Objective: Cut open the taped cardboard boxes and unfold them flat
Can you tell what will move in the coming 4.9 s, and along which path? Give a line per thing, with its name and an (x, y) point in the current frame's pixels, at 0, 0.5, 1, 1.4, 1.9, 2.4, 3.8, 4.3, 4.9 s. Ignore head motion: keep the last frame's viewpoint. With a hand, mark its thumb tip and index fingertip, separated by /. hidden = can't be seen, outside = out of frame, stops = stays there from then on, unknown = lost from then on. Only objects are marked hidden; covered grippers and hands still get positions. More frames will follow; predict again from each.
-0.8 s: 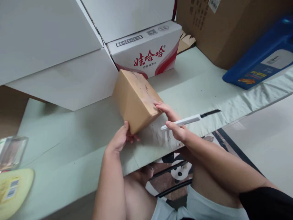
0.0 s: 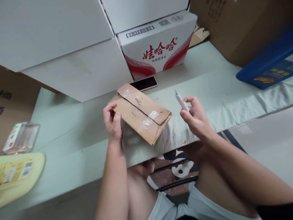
small brown cardboard box: (141, 114) (140, 113) (141, 112) (141, 112) (140, 113) (135, 115) (150, 109) (130, 107) (253, 66)
white utility knife: (183, 103) (180, 122) (183, 137) (180, 139) (210, 122) (167, 121) stops
left hand: (118, 113)/(114, 106) (119, 113)/(115, 105) (119, 113)/(115, 105) (119, 113)/(116, 105) (111, 111)/(109, 104) (107, 110)/(113, 114) unknown
right hand: (181, 110)/(181, 107) (184, 137)/(180, 127) (182, 140)/(171, 138) (178, 140)/(165, 140) (225, 131)/(215, 126) (164, 130)/(161, 119) (176, 116)/(172, 118) (176, 108)/(180, 98) (251, 108)/(254, 112)

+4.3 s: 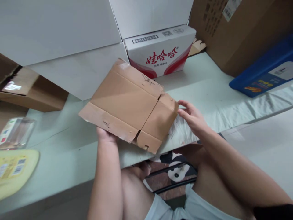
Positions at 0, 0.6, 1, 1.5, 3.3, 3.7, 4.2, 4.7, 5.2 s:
small brown cardboard box: (130, 107) (243, 75) (197, 46) stops
small brown cardboard box: (37, 89) (37, 89) (37, 89) (37, 89) (135, 125) (132, 126) (142, 124) (131, 99) (139, 120)
left hand: (98, 112)/(108, 112) (104, 114)/(108, 114) (103, 114)/(107, 115) (72, 128)/(76, 128) (76, 117)/(96, 115) (81, 118)/(102, 123) (114, 112)/(118, 108) (104, 110)/(117, 113) (101, 109)/(105, 106)
right hand: (176, 109)/(179, 100) (241, 111)/(244, 115) (196, 78)/(197, 81) (112, 122)/(110, 124) (170, 138)/(166, 140) (172, 130)/(175, 116) (169, 129)/(161, 118) (157, 136)/(153, 114) (161, 130)/(155, 126)

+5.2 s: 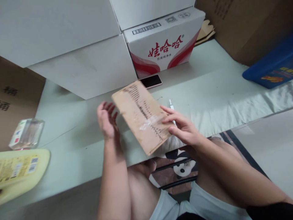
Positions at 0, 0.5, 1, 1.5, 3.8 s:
white utility knife: (173, 110) (173, 113) (221, 103) (203, 131) (181, 105)
small brown cardboard box: (143, 117) (139, 125) (142, 114) (156, 118) (151, 109)
left hand: (103, 108)/(107, 105) (107, 109)/(109, 108) (110, 109)/(110, 106) (123, 109)/(126, 105) unknown
right hand: (167, 129)/(160, 124) (173, 122)/(170, 116) (208, 111)/(214, 100) (196, 131)/(192, 131) (166, 130)/(172, 101)

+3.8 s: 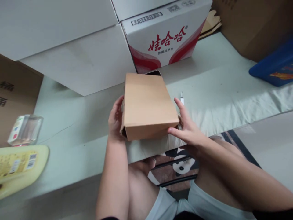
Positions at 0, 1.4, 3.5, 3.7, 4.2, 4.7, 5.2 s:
small brown cardboard box: (149, 107) (142, 102) (136, 107) (135, 108) (141, 109) (155, 132) (158, 127)
right hand: (166, 130)/(172, 98) (162, 128)/(163, 105) (182, 103)/(183, 100) (175, 108)/(177, 112) (190, 98)/(180, 100) (174, 116)/(171, 115) (180, 107)/(184, 95)

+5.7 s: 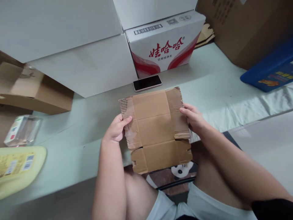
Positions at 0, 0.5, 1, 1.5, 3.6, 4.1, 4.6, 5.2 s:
small brown cardboard box: (156, 130) (157, 132) (156, 130) (155, 127) (271, 16) (204, 36) stops
left hand: (135, 118)/(135, 114) (134, 119)/(135, 115) (134, 118)/(134, 115) (132, 116)/(132, 112) (105, 107)/(112, 109) (93, 111)/(101, 113) (91, 114)/(99, 115) (86, 112)/(99, 113)
right hand: (178, 109)/(174, 108) (179, 108)/(181, 115) (179, 110)/(174, 112) (185, 106)/(173, 104) (258, 64)/(262, 65) (184, 86)/(181, 87) unknown

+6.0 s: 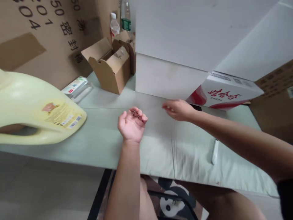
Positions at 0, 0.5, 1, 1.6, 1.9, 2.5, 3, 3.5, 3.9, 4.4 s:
white utility knife: (215, 152) (215, 152) (215, 152) (215, 152) (215, 152) (215, 152) (215, 152) (215, 152) (215, 152) (235, 143)
small brown cardboard box: (110, 67) (110, 70) (162, 125) (181, 135) (181, 136) (170, 124) (168, 116) (192, 129) (189, 135) (190, 134)
left hand: (126, 109)/(135, 111) (116, 109)/(123, 110) (108, 112)/(116, 108) (175, 114)/(169, 115) (178, 115)/(179, 112) (172, 121)/(174, 118) (159, 124)/(160, 120) (197, 155)/(195, 161) (229, 168)/(224, 155) (221, 162)/(226, 154)
right hand: (168, 110)/(162, 110) (112, 80)/(101, 74) (206, 150)/(201, 151) (221, 150)/(240, 137) (227, 156)/(220, 144) (231, 149)/(219, 134) (229, 144)/(208, 132) (275, 181)/(242, 159) (257, 166)/(235, 157) (233, 149)/(227, 144)

